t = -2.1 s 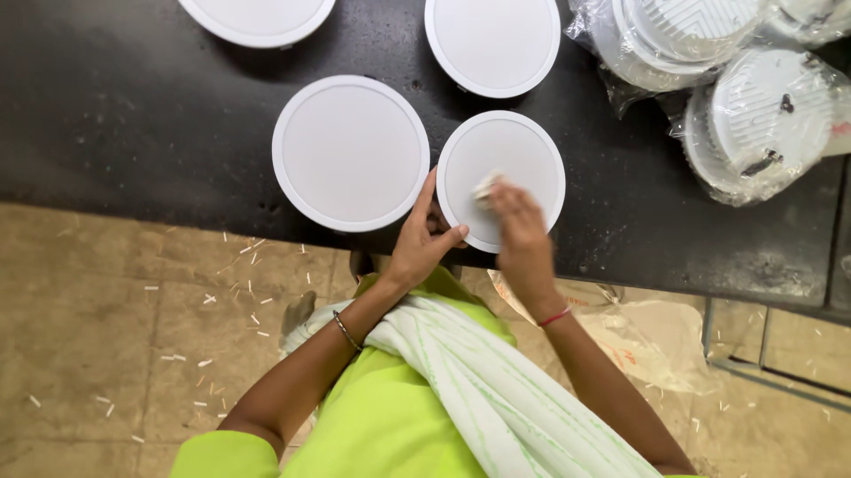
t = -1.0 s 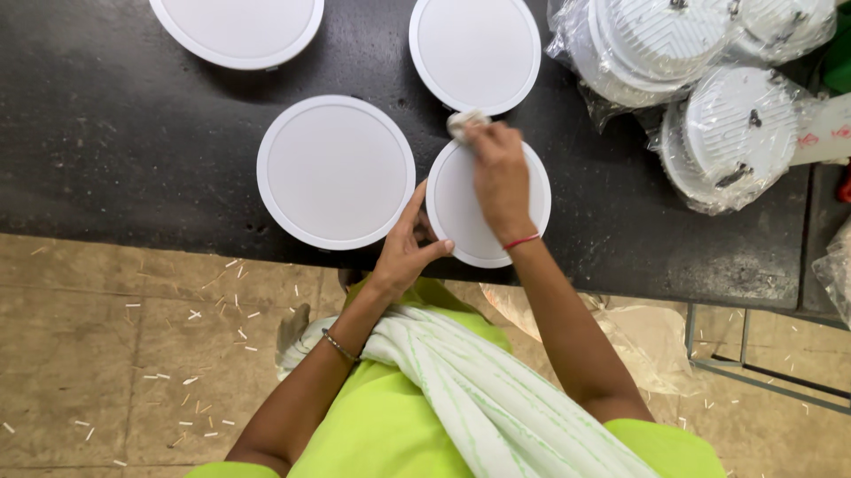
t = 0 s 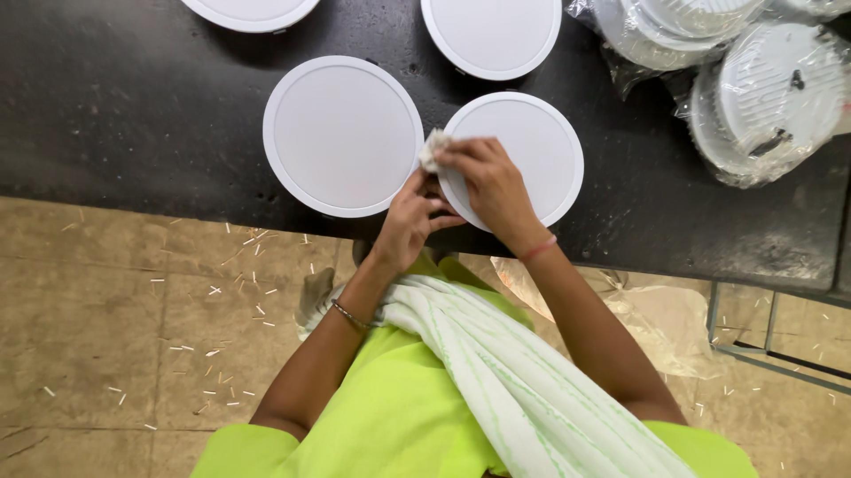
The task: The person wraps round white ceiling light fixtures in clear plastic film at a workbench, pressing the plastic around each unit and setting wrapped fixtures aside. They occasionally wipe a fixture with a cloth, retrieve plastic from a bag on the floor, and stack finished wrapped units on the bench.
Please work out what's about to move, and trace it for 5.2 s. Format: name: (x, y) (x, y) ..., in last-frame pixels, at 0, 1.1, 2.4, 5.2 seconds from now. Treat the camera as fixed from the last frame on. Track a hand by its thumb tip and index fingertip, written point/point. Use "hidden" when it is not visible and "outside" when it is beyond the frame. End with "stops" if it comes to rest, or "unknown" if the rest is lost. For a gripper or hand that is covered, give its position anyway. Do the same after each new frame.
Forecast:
round white light fixture: (511, 162) (505, 169) (504, 170) (631, 161)
small white wiping cloth: (433, 150) (449, 125) (500, 96) outside
left hand: (439, 201)/(442, 156) (447, 211)/(439, 155) (460, 215)/(442, 154) (491, 216)/(479, 175)
right hand: (456, 180)/(444, 156) (480, 160)/(460, 138) (511, 119)/(497, 100) outside

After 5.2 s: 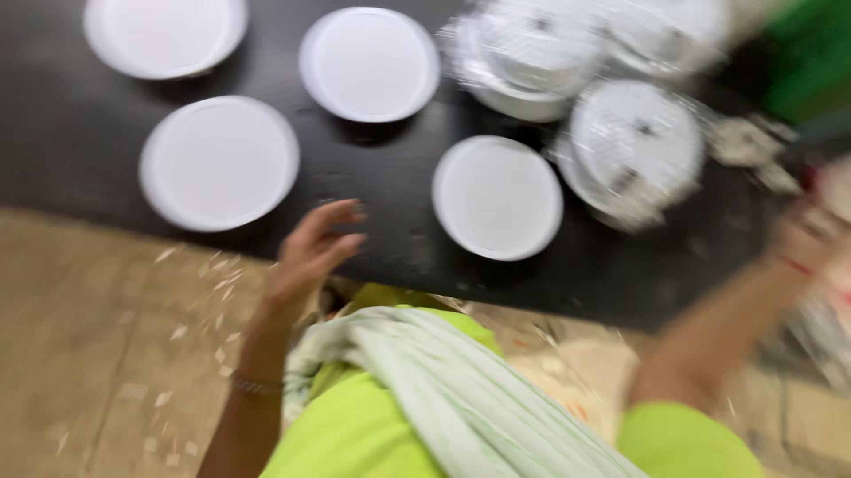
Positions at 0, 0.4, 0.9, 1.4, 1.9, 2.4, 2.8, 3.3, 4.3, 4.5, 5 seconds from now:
round white light fixture: (370, 64) (370, 64) (370, 64) (370, 64) (373, 65) (341, 77) stops
small white wiping cloth: (818, 223) (782, 221) outside (623, 102) (421, 85) (411, 58) (379, 34) (312, 86) (371, 129) (370, 102) (417, 85)
white plastic bottle with red print: (838, 189) outside (764, 168) (668, 161) (664, 149) stops
left hand: (356, 239)/(353, 203) (361, 237)/(361, 200) (338, 229)/(344, 209) (335, 194)/(335, 170) (369, 119)/(351, 91) (343, 144)/(323, 100) (342, 144)/(325, 98) (343, 144)/(325, 99) (330, 139)/(320, 98) stops
right hand: outside outside/(850, 196) (819, 160)/(842, 151) (652, 127)/(659, 119) (435, 99)/(433, 91) (408, 79)/(400, 67) (385, 66)/(378, 50) (338, 107)/(317, 89) (393, 142)/(374, 121) (379, 122)/(364, 101) (425, 106)/(411, 88)

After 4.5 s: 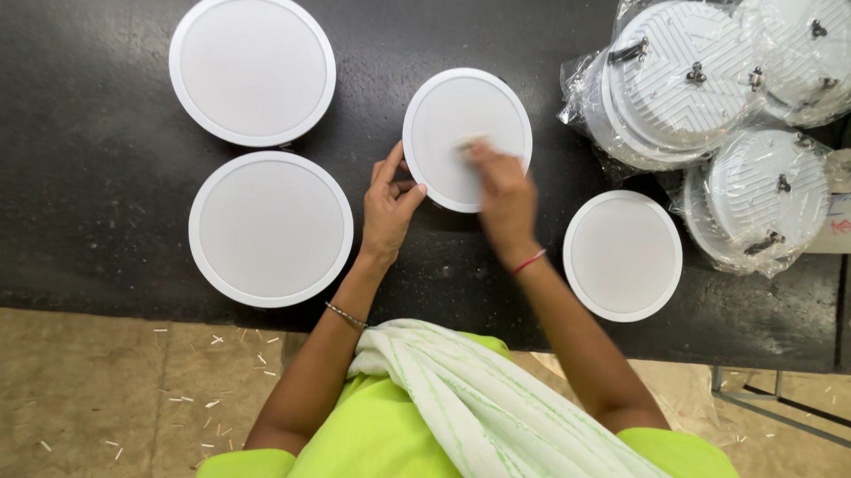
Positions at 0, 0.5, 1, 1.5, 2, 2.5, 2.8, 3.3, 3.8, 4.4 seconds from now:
round white light fixture: (467, 139) (466, 139) (495, 144) (508, 142) stops
round white light fixture: (270, 228) (270, 228) (270, 228) (270, 228) (309, 214) (307, 218) (304, 218) (300, 220) (297, 220) (342, 231)
small white wiping cloth: (472, 149) (518, 122) (481, 230) (390, 213) (337, 139) (316, 282) (306, 230) (254, 232) (338, 274) (386, 285)
left hand: (425, 189)/(407, 142) (425, 187)/(406, 141) (453, 189)/(439, 142) (227, 243)/(190, 220) (276, 254)/(251, 221) (260, 255)/(254, 220) (272, 257)/(254, 222) (256, 256)/(247, 221) (262, 259)/(240, 222) (295, 267)/(277, 229)
right hand: (480, 169)/(468, 149) (525, 145)/(513, 126) (495, 241)/(487, 220) (411, 222)/(397, 206) (360, 163)/(333, 143) (350, 269)/(319, 273) (353, 237)/(315, 230) (305, 234)/(262, 233) (370, 282)/(340, 275) (413, 299)/(385, 289)

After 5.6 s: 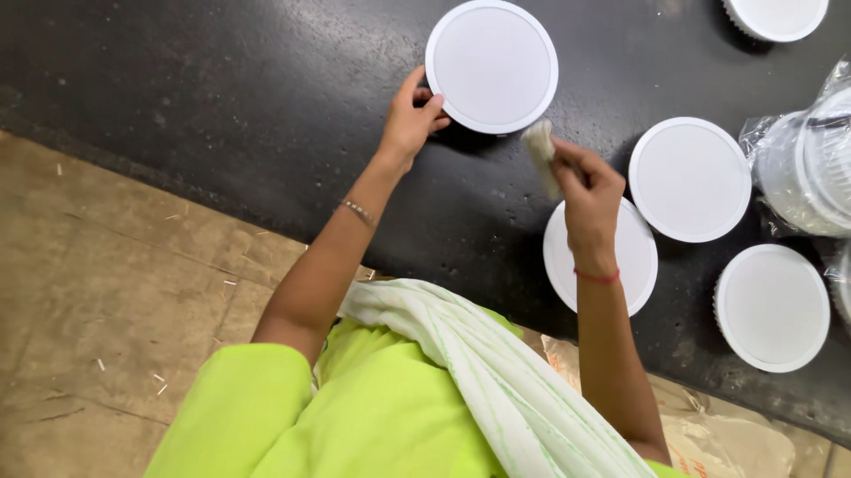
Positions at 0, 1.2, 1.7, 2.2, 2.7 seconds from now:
round white light fixture: (491, 66) (470, 78) (474, 79) (474, 81) (538, 110)
small white wiping cloth: (540, 149) (487, 20) (510, 127) (512, 130) (505, 208)
left hand: (439, 101)/(427, 69) (432, 122)/(425, 83) (431, 123)/(424, 79) (423, 120)/(415, 77) (469, 127)/(473, 84)
right hand: (557, 164)/(554, 143) (492, 57)/(476, 29) (526, 142)/(506, 121) (518, 145)/(507, 128) (521, 230)/(512, 206)

